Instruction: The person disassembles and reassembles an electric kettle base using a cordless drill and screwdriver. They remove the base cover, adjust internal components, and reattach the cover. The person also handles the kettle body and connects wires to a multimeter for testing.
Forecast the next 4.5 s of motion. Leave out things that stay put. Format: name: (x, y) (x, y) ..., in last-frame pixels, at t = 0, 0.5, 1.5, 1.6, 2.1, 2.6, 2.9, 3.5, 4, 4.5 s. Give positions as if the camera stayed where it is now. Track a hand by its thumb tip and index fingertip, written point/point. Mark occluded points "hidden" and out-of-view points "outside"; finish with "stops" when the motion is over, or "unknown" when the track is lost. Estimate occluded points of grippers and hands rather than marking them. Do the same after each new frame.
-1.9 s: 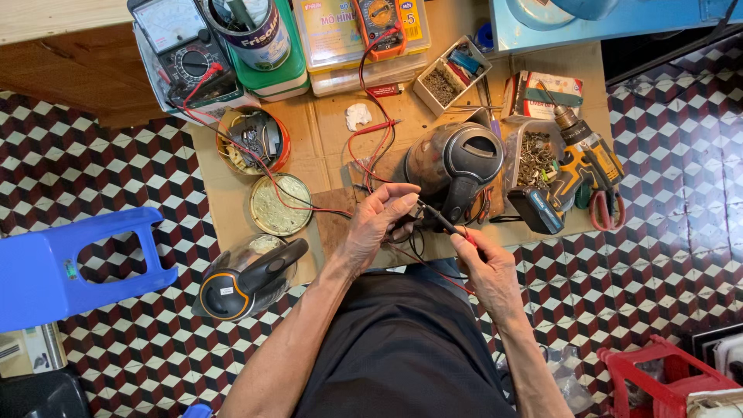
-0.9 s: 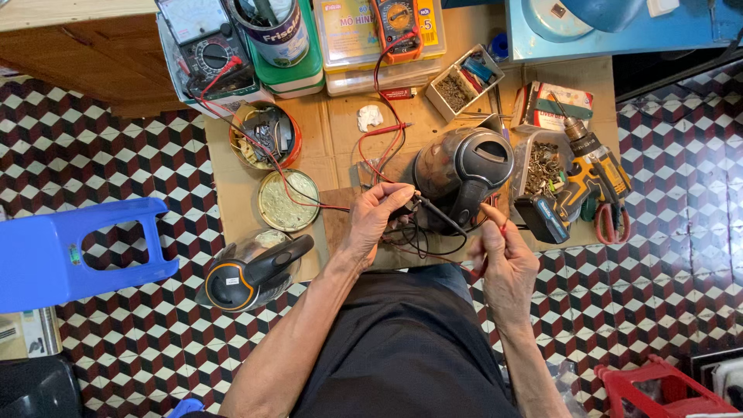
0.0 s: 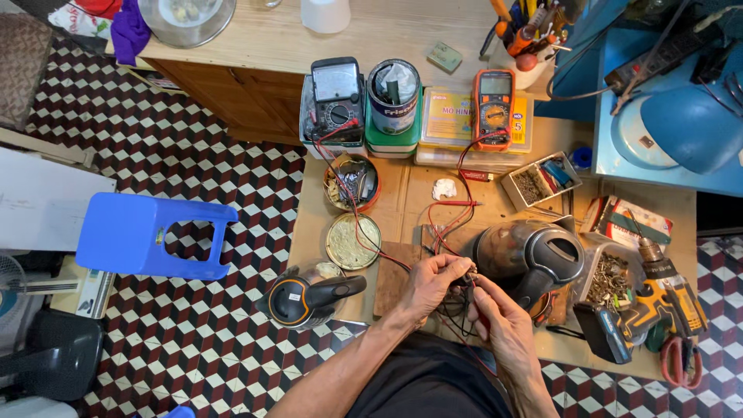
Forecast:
black power cord with plug: (462, 286) (459, 285) (385, 203) (392, 200) (405, 218) (498, 333) (504, 341) (491, 333) (482, 317) (482, 317)
black multimeter probe with lead: (469, 297) (468, 293) (358, 234) stops
red multimeter probe with lead: (479, 316) (480, 315) hidden hidden (358, 245) stops
left hand: (464, 262)/(470, 266) (458, 261)/(464, 269) (385, 190)/(391, 197) (394, 186)/(399, 192) (407, 205)/(416, 210) (500, 336)/(508, 319) (479, 331)/(491, 314) (443, 248)/(442, 240) (495, 209)/(487, 219) (450, 288)/(444, 279)
right hand: (480, 292)/(472, 276) (475, 291)/(467, 277) (401, 300)/(405, 271) (407, 302)/(413, 266) (510, 319)/(505, 318) (542, 316)/(529, 317) (561, 314)/(546, 315) (592, 311)/(565, 307) (510, 284)/(561, 277) (509, 302)/(540, 320)

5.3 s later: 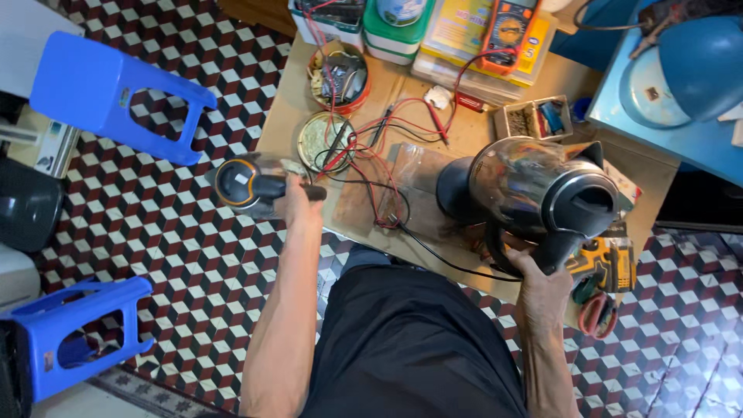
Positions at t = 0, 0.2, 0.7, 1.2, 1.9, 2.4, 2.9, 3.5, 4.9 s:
steel kettle with black lid: (540, 194) (611, 217) (648, 255) (685, 269) outside (719, 302) (335, 134) (258, 154) (254, 162)
steel kettle with orange-ringed lid: (261, 186) (271, 191) (521, 184) (541, 194) (539, 197) (513, 191) (483, 171) stops
black power cord with plug: (435, 253) (435, 253) (435, 253) (435, 253) (435, 253) (435, 253) (435, 253) (435, 253) (407, 253)
left hand: (296, 172)/(292, 179) (290, 208)/(287, 207) (469, 221)/(457, 200) (492, 224)/(477, 203) (486, 225)/(480, 209) (479, 215)/(468, 211) (485, 206)/(472, 202) (404, 235)/(398, 221) (340, 127)/(335, 131)
right hand: (514, 254)/(520, 248) (557, 277)/(565, 270) (580, 305)/(588, 307) (602, 311)/(603, 314) (694, 362)/(723, 365) (663, 400)/(706, 375) (376, 226)/(378, 213) (291, 210)/(294, 198) (415, 275)/(421, 273)

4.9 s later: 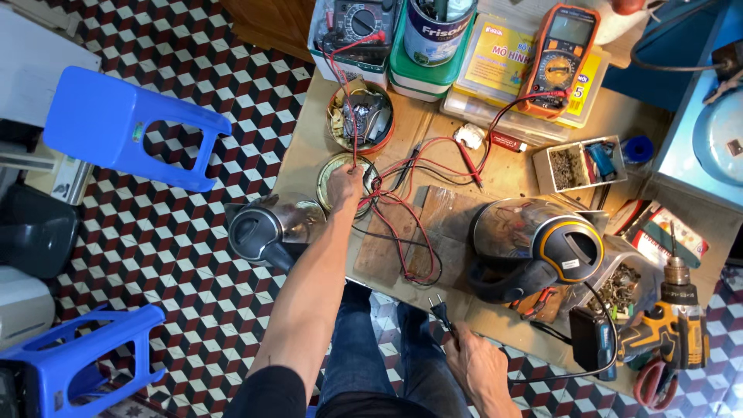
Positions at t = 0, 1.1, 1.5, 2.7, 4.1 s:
black power cord with plug: (441, 313) (495, 392) (495, 392) (495, 392) (485, 333)
black multimeter probe with lead: (368, 176) (361, 171) (418, 180) (429, 315) (455, 300)
red multimeter probe with lead: (369, 200) (385, 172) (416, 182) (412, 284) (413, 264)
left hand: (364, 165)/(357, 168) (302, 106)/(312, 110) (285, 97)/(295, 99) (425, 279)/(444, 301) (435, 272)/(441, 267)
right hand: (450, 338)/(457, 333) (418, 153)/(379, 140) (469, 168)/(449, 153) (411, 349)/(415, 355) (447, 297)/(450, 292)

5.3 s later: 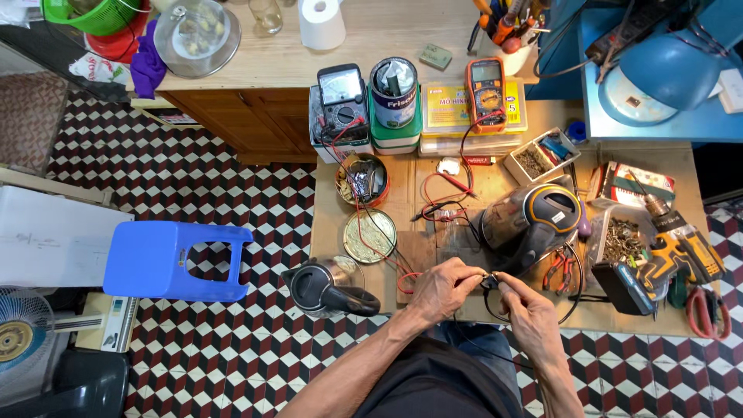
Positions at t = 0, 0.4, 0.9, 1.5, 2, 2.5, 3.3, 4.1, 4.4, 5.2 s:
black power cord with plug: (489, 283) (486, 280) (493, 281) (498, 285) (496, 282) (495, 286) (513, 287) (505, 288) (500, 286) (519, 312)
black multimeter probe with lead: (502, 290) (500, 287) (498, 295) (512, 302) (553, 273) (544, 267) (549, 274) (522, 296) (516, 291) (438, 254)
red multimeter probe with lead: (464, 280) (462, 277) (467, 275) (475, 279) (471, 277) (471, 279) (492, 278) (484, 280) (480, 277) (399, 270)
left hand: (479, 278)/(482, 272) (476, 274)/(479, 268) (485, 278)/(483, 273) (493, 281)/(490, 278) (491, 279)/(488, 277) (491, 281)/(488, 279) (512, 281)/(511, 278) (501, 280)/(501, 277) (492, 276)/(492, 274) (504, 277)/(499, 247)
right hand: (505, 290)/(497, 278) (503, 284)/(494, 273) (503, 288)/(495, 277) (513, 292)/(504, 279) (534, 256)/(537, 260) (538, 247)/(530, 273) (555, 262)/(540, 276) (522, 295)/(514, 281) (515, 287)/(506, 280) (511, 306)/(517, 296)

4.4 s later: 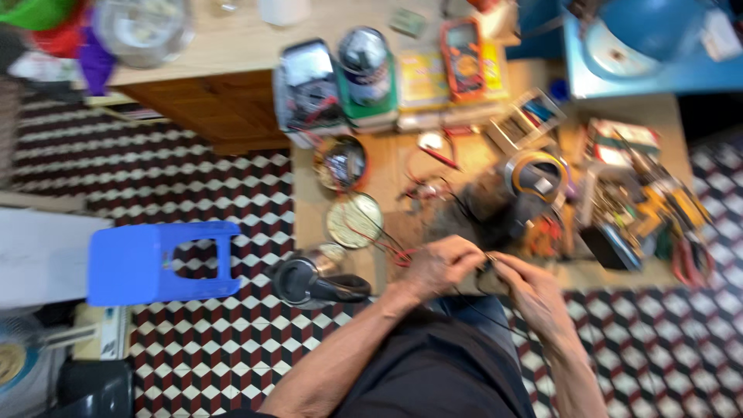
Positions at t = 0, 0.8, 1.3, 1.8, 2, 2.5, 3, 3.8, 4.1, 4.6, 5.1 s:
steel kettle with orange-ringed lid: (519, 195) (519, 195) (505, 158) (439, 254) (453, 288) (300, 309) (187, 387) (291, 245) (458, 175) (522, 182) (530, 166)
round black kettle power base: hidden hidden (552, 199) (519, 189) (508, 192) (451, 190) (275, 129) (355, 210) stops
black power cord with plug: (485, 265) (397, 152) stops
black multimeter probe with lead: (502, 267) (422, 233) stops
red multimeter probe with lead: (464, 260) (383, 253) stops
yellow and black cordless drill: (662, 215) (662, 215) (662, 215) (662, 215) (662, 215) (662, 215) (662, 215) (662, 215) (662, 215) (667, 209) outside
left hand: (477, 258)/(476, 256) (489, 255)/(482, 224) (518, 223)/(511, 216) (470, 273)/(464, 272) (492, 315)/(486, 313) outside/(301, 380) outside/(175, 414) (262, 275)/(288, 244) (441, 170)/(454, 170) (483, 172)/(492, 173) (500, 171)/(506, 174)
right hand: (500, 266)/(491, 259) (497, 283)/(503, 272) (555, 236)/(556, 231) (503, 206)/(517, 179) (506, 209)/(512, 193) (459, 198)/(458, 184) (288, 141)/(273, 116) (421, 227)/(408, 206) (606, 236)/(602, 230) (637, 214)/(632, 217) outside

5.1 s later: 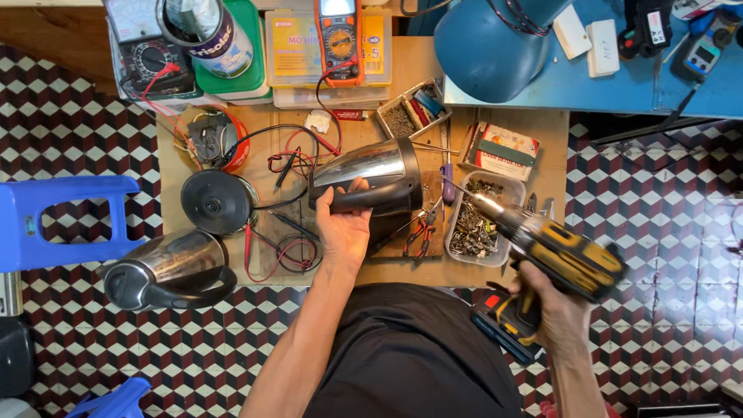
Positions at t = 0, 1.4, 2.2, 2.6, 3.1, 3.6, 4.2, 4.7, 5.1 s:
steel kettle with orange-ringed lid: (367, 183) (351, 190) (351, 191) (353, 196) (353, 192) (352, 190) (354, 191) (364, 199) (346, 222)
yellow and black cordless drill: (551, 265) (450, 185) (449, 163) (456, 178) (470, 192) (479, 200) (493, 206) (513, 219) (521, 227)
left hand: (331, 189)/(341, 190) (313, 182)/(329, 179) (320, 188)/(347, 190) (399, 194)/(389, 166) (397, 191)/(387, 169) (398, 190)/(386, 169) (394, 196)/(385, 170) (386, 209)/(366, 189) (375, 198)/(365, 178)
right hand: (530, 266)/(534, 252) (421, 217)/(424, 187) (420, 200)/(429, 175) (428, 212)/(431, 180) (441, 218)/(439, 192) (442, 224)/(447, 196) (454, 226)/(468, 215) (482, 243)/(491, 247) (489, 248)/(492, 248)

